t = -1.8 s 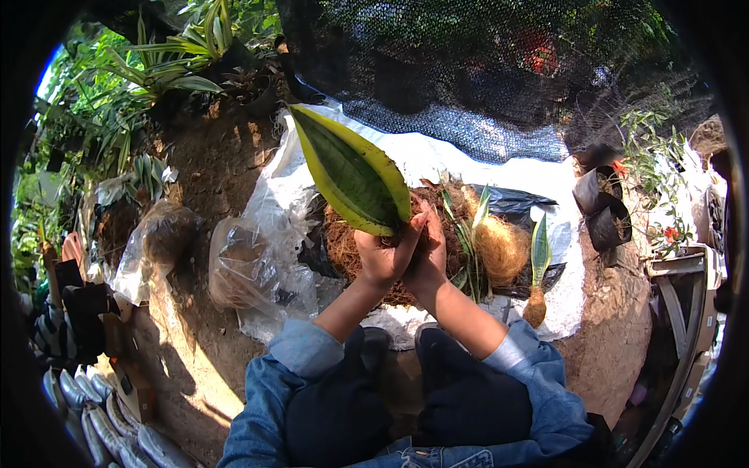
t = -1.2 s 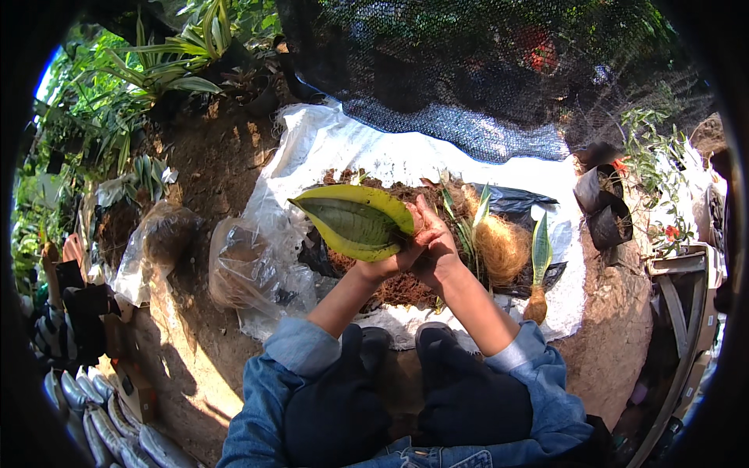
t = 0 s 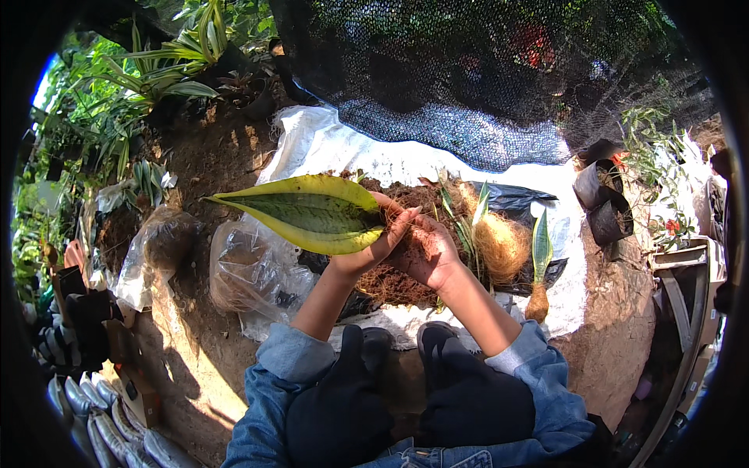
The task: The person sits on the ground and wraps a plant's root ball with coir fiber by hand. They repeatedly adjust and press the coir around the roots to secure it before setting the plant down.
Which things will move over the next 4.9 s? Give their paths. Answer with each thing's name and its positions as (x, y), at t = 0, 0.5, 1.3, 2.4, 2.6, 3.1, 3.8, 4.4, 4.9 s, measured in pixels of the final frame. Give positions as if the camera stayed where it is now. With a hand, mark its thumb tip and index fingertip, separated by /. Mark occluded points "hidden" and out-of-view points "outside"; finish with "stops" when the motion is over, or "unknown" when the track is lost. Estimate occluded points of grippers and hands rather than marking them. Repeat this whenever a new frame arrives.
yellow-edged snake plant with coir root ball: (339, 218) (364, 223) (396, 224) (408, 229) (399, 226) (405, 224) (406, 225) (400, 227) (370, 219)
left hand: (407, 216)/(407, 214) (418, 234)/(409, 216) (419, 253)/(411, 225) (437, 265)/(420, 231) (429, 247)/(413, 225) (417, 251)/(409, 225) (431, 241)/(420, 223) (429, 241)/(415, 217) (411, 227)/(400, 219)
right hand: (421, 210)/(383, 210) (419, 207)/(398, 213) (411, 212)/(386, 213) (410, 217)/(389, 211) (408, 216)/(388, 215) (409, 208)/(386, 211) (417, 217)/(398, 213) (420, 204)/(392, 203) (411, 217)/(390, 218)

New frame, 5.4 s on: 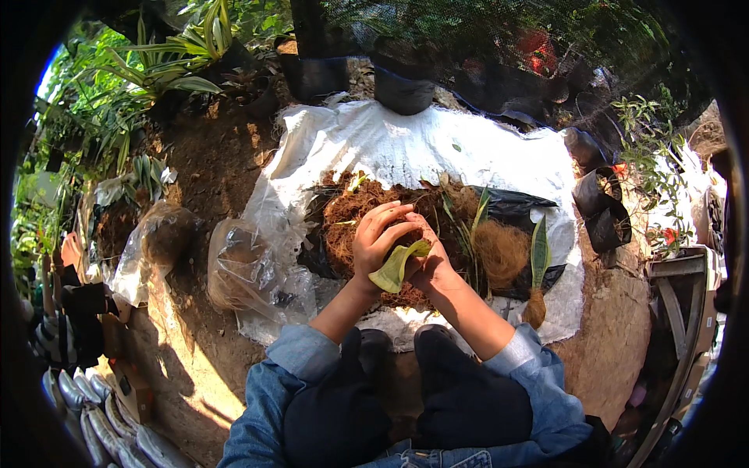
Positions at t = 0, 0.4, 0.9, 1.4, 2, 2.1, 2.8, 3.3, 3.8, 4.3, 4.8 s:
yellow-edged snake plant with coir root ball: (399, 261) (405, 223) (360, 253) (347, 236) (324, 224) (326, 225) (329, 213) (341, 228) (374, 240) (411, 230) (380, 234)
left hand: (426, 246)/(413, 224) (406, 262)/(392, 210) (374, 222)/(389, 213) (360, 221)/(378, 217) (332, 219)/(348, 214) (334, 221)/(349, 217) (348, 213)/(363, 210) (343, 224)/(363, 218) (369, 233)/(384, 223) (398, 253)/(398, 217) (418, 250)/(404, 227)
right hand: (417, 217)/(401, 213) (416, 216)/(399, 215) (403, 217)/(389, 221) (410, 207)/(394, 206) (403, 271)/(394, 243) (412, 267)/(405, 250) (436, 227)/(430, 229) (423, 222)/(406, 216) (428, 223)/(413, 211) (426, 214)/(414, 211) (432, 213)/(403, 201)

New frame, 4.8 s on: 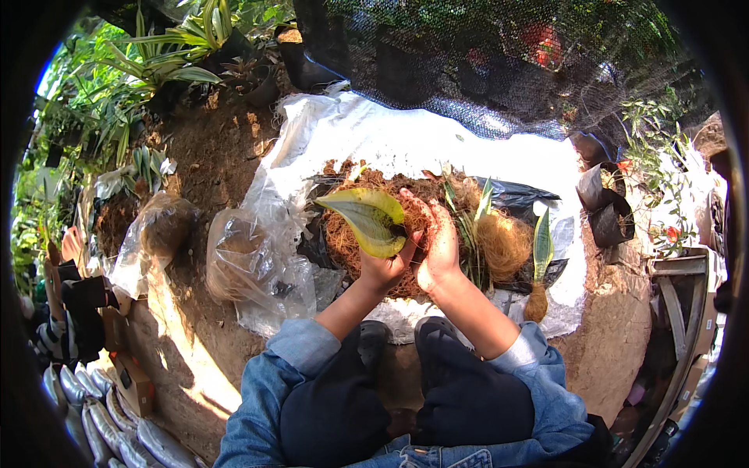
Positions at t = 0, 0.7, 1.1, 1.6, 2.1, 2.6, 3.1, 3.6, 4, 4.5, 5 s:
yellow-edged snake plant with coir root ball: (380, 225) (331, 198) (336, 207) (360, 233) (410, 217) (395, 249) (368, 250) (383, 233) (386, 233) (384, 226) (389, 205)
left hand: (419, 241)/(405, 217) (396, 208)/(379, 196) (400, 213)/(384, 201) (417, 232)/(403, 211) (432, 246)/(418, 210) (431, 234)/(432, 213) (432, 226)/(422, 205) (436, 232)/(433, 207) (440, 240)/(434, 206) (428, 230)/(423, 215) (441, 239)/(418, 194)
right hand: (434, 204)/(404, 191) (441, 201)/(412, 184) (425, 215)/(405, 203) (427, 198)/(410, 194) (428, 196)/(404, 195) (428, 206)/(414, 204) (442, 193)/(418, 192) (434, 196)/(406, 199) (430, 202)/(407, 201) (424, 194)/(400, 198) (430, 196)/(405, 189)

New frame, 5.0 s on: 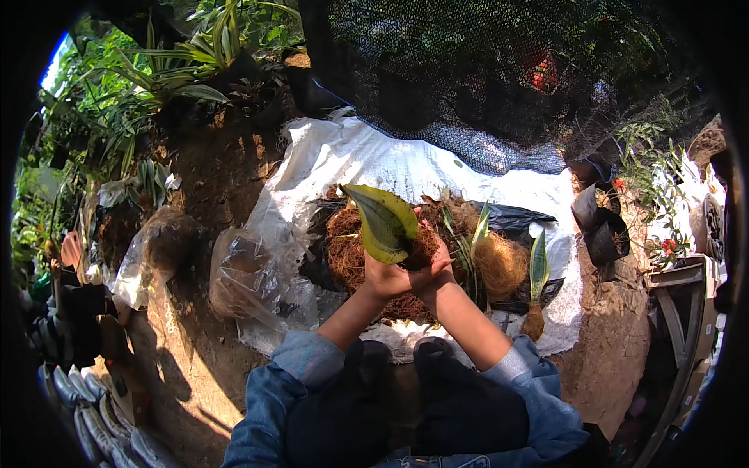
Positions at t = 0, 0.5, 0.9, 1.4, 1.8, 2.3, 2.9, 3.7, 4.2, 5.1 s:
yellow-edged snake plant with coir root ball: (391, 229) (362, 216) (403, 237) (416, 228) (390, 206) (409, 212) (425, 211) (435, 236) (424, 240) (423, 234)
left hand: (439, 261)/(418, 219) (422, 242)/(409, 224) (432, 255)/(423, 232) (437, 252)/(430, 229) (434, 243)/(419, 219) (431, 259)/(427, 238) (447, 265)/(424, 224) (439, 259)/(423, 228) (425, 243)/(416, 232) (426, 236)/(415, 220)

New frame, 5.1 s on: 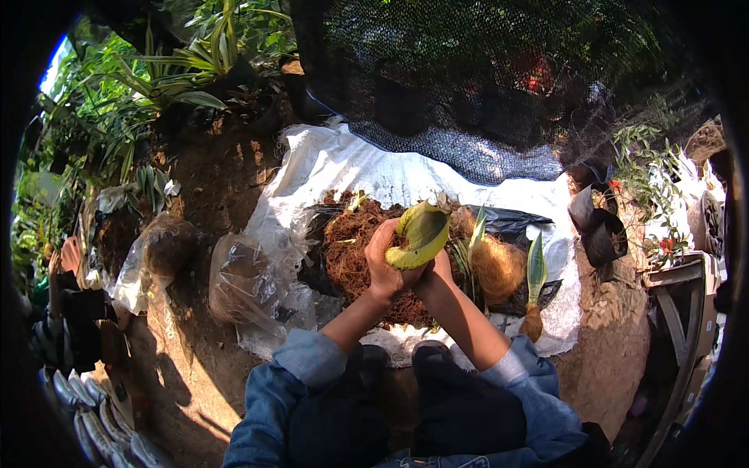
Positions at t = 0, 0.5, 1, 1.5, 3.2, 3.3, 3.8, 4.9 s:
yellow-edged snake plant with coir root ball: (419, 239) (432, 241) (404, 252) (393, 267) (391, 249) (390, 244) (387, 237) (394, 225)
left hand: (421, 240)/(411, 224) (429, 258)/(416, 218) (423, 258)/(414, 235) (424, 234)/(417, 242) (423, 255)/(421, 238) (417, 250)/(419, 242) (431, 256)/(417, 229) (426, 256)/(418, 234)
right hand: (421, 221)/(406, 219) (424, 221)/(403, 216) (421, 226)/(403, 226) (424, 229)/(403, 224) (426, 245)/(397, 231) (423, 238)/(400, 226) (423, 231)/(400, 220) (420, 223)/(399, 221)

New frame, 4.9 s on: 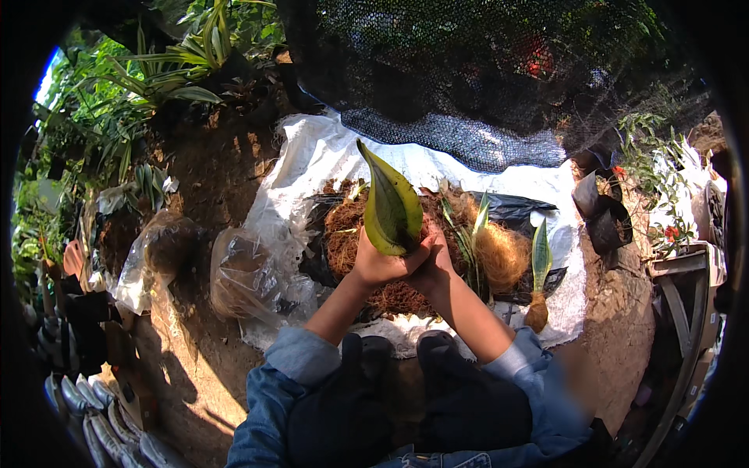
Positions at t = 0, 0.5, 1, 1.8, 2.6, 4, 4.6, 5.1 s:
yellow-edged snake plant with coir root ball: (394, 214) (387, 207) (353, 198) (387, 198) (359, 212) (382, 222) (370, 227) (400, 198)
left hand: (429, 245)/(420, 222) (429, 258)/(412, 216) (411, 242)/(391, 209) (407, 257)/(396, 212) (357, 221)/(381, 213) (375, 222)/(397, 224) (368, 226)/(383, 231) (364, 219)/(390, 214)
right hand: (421, 211)/(399, 210) (421, 214)/(399, 208) (432, 208)/(390, 210) (416, 215)/(393, 209) (406, 223)/(385, 215) (381, 262)/(385, 228) (372, 266)/(378, 235) (382, 243)/(394, 215)

